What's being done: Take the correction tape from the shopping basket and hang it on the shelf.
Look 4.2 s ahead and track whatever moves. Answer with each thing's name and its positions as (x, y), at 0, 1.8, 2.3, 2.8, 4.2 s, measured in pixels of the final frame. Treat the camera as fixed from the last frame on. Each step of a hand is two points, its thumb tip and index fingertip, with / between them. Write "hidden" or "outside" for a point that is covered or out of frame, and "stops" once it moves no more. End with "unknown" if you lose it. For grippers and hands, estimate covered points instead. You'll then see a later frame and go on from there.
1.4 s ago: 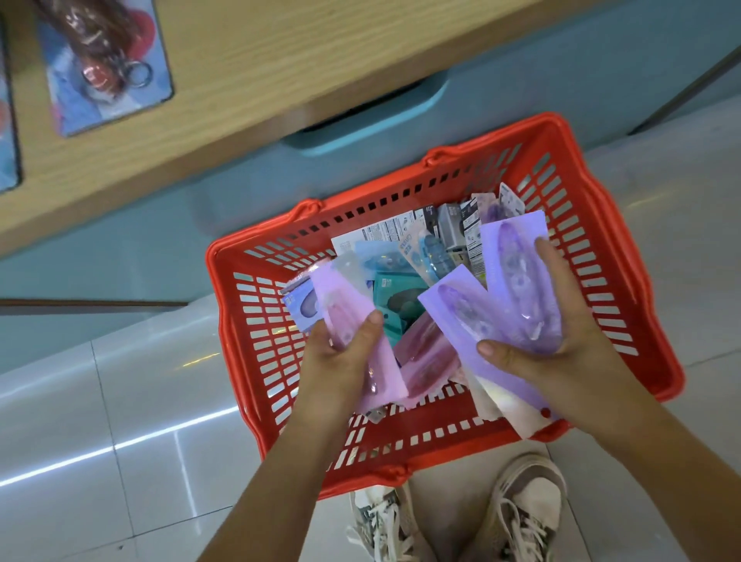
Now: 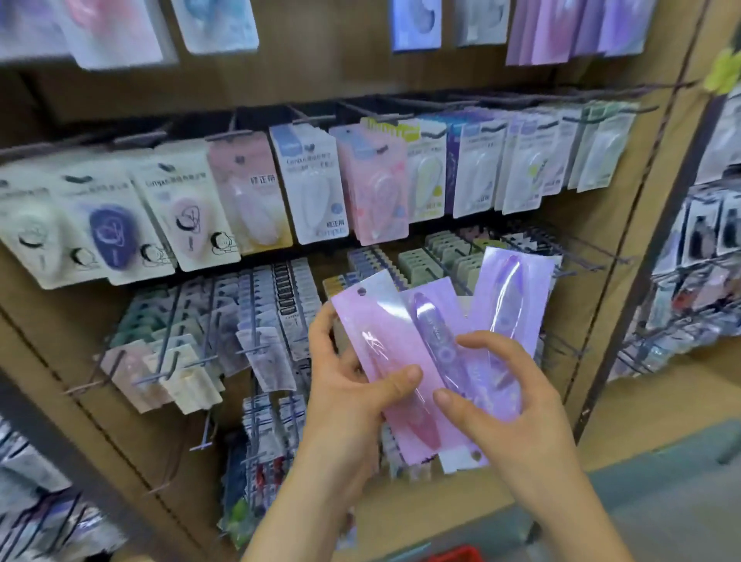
pink correction tape on long pink card: (396, 369) (559, 1) outside outside outside
purple correction tape on long card: (442, 342) (678, 56) (692, 48) (702, 41) outside
purple correction tape on long card: (507, 324) outside outside outside outside
pink Campus correction tape on white card: (463, 452) (667, 131) hidden hidden outside
left hand: (423, 376)/(355, 293) outside outside outside outside
right hand: (434, 401)/(455, 347) (656, 110)/(710, 32) unknown

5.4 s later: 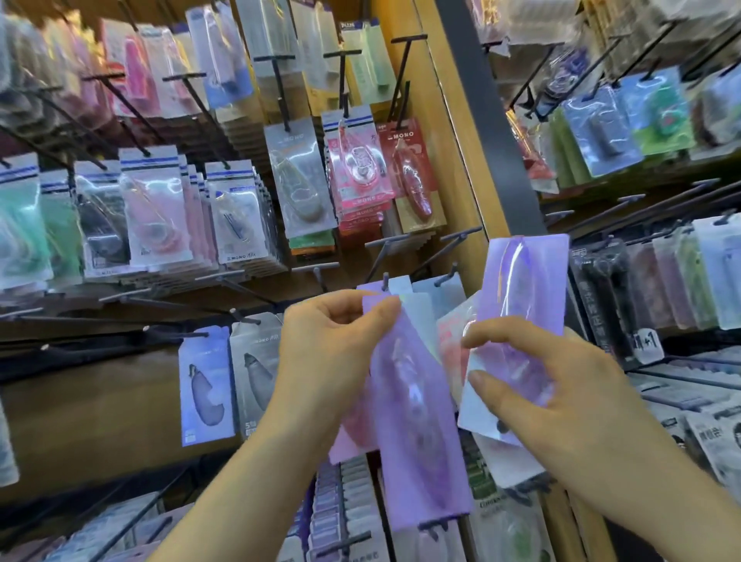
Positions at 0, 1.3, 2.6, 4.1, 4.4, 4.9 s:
purple correction tape on long card: (415, 411) (397, 354) (397, 420) hidden hidden hidden
purple correction tape on long card: (518, 334) (514, 361) (370, 375) (398, 347) stops
pink Campus correction tape on white card: (477, 382) (477, 410) (491, 437) (486, 386) (488, 396) (518, 401)
left hand: (397, 300)/(402, 308) (400, 364)/(399, 314) (376, 436)/(309, 412) (423, 370)/(369, 305) (420, 367)/(372, 308) (443, 404)/(366, 323)
right hand: (465, 385)/(453, 357) (475, 414)/(491, 311) (482, 398)/(459, 328) (466, 387)/(473, 361) (474, 394)/(471, 360) (530, 391)/(547, 323)

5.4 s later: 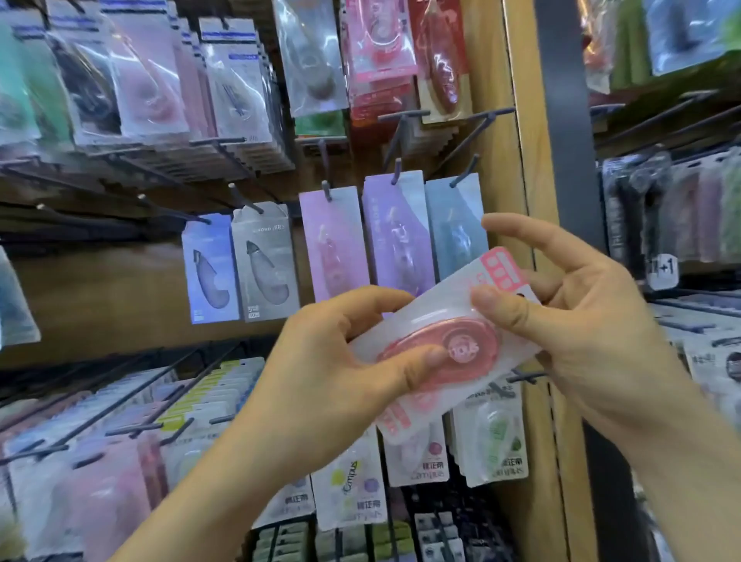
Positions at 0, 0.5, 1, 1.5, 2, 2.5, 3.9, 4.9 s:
pink Campus correction tape on white card: (446, 345) (333, 360) outside outside outside outside outside hidden
left hand: (457, 360)/(441, 320) (325, 369)/(301, 334) outside outside outside outside outside outside
right hand: (489, 299)/(481, 211) (360, 377)/(355, 308) outside outside outside outside outside outside

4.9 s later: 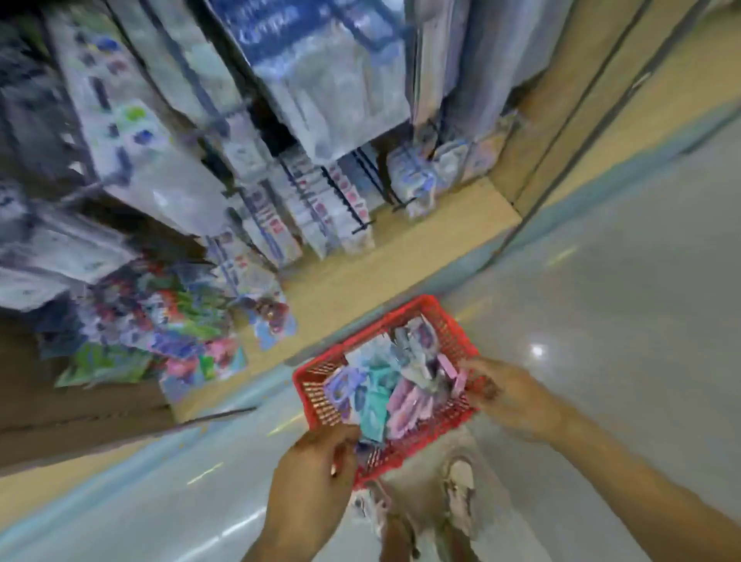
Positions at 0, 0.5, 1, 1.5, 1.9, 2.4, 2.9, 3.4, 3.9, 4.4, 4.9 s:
pink boxed correction tape: (447, 366) (447, 366) (440, 363) (441, 355) (427, 361) (446, 370) (435, 351) (479, 240) hidden hidden hidden
pink boxed correction tape: (460, 382) (460, 382) (450, 383) (440, 383) (421, 386) (440, 390) (426, 364) (460, 282) hidden hidden hidden
teal boxed correction tape: (384, 379) (384, 379) (384, 379) (384, 379) (384, 379) (389, 386) (375, 355) (354, 268) hidden hidden hidden
teal boxed correction tape: (374, 414) (374, 414) (374, 414) (374, 414) (374, 414) (370, 405) (366, 395) (354, 365) hidden hidden hidden
left hand: (352, 452)/(361, 416) (373, 392)/(365, 374) (369, 365)/(354, 363) (367, 376)/(357, 371) (394, 391)/(377, 362) (394, 405)/(394, 375) (375, 388)/(375, 365) (375, 341)/(349, 314) unknown
right hand: (468, 394)/(459, 381) (442, 389)/(443, 354) (438, 389)/(435, 361) (443, 369)/(435, 347) (435, 370)/(438, 339) (450, 378)/(460, 364) (436, 370)/(442, 348) (501, 295)/(489, 278) unknown

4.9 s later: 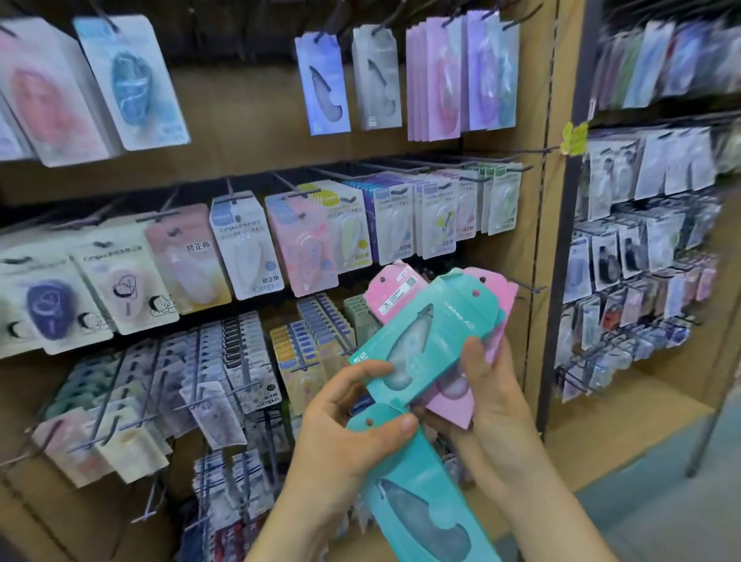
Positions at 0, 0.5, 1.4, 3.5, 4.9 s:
pink boxed correction tape: (399, 299) (445, 272) (403, 292) (505, 160) (300, 31)
pink boxed correction tape: (469, 353) (518, 266) (450, 305) hidden (424, 2)
teal boxed correction tape: (426, 338) (515, 328) (434, 399) hidden (403, 107)
teal boxed correction tape: (423, 498) (312, 402) (355, 367) hidden (361, 42)
left hand: (424, 434)/(401, 376) (321, 342)/(295, 285) (343, 264)/(353, 260) (511, 164)/(469, 180) (316, 41)/outside
right hand: (457, 337)/(453, 306) (510, 337)/(503, 295) (459, 467)/(417, 341) unknown

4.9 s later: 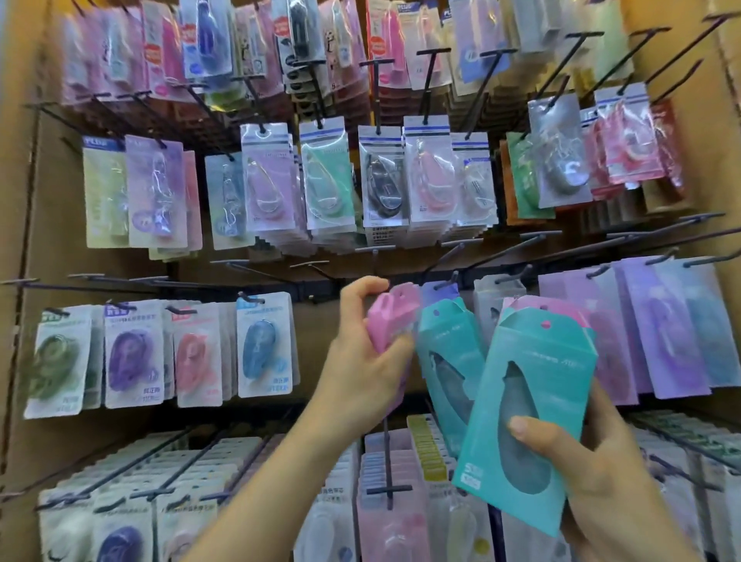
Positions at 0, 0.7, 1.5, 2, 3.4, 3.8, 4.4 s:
pink boxed correction tape: (391, 330) (390, 390) (372, 338) (375, 332) stops
pink boxed correction tape: (546, 308) (525, 318) (525, 315) (525, 322) (545, 415) (497, 403) (441, 375)
teal boxed correction tape: (527, 417) (479, 401) (506, 411) (513, 418) (487, 378) (455, 333) (496, 400)
teal boxed correction tape: (452, 371) (430, 334) (441, 368) (446, 376) (432, 401) (432, 385) (477, 416)
left hand: (415, 326)/(396, 285) (444, 363)/(394, 336) (379, 292)/(361, 275) (371, 324)/(347, 287) (424, 382)/(433, 332) (522, 439)/(465, 358) (411, 379)/(439, 372)
right hand: (525, 473)/(514, 357) (471, 432)/(477, 348) (506, 456)/(499, 358) (497, 452)/(503, 365) (549, 446)/(506, 388) (490, 397)/(498, 352) (473, 391)/(497, 334)

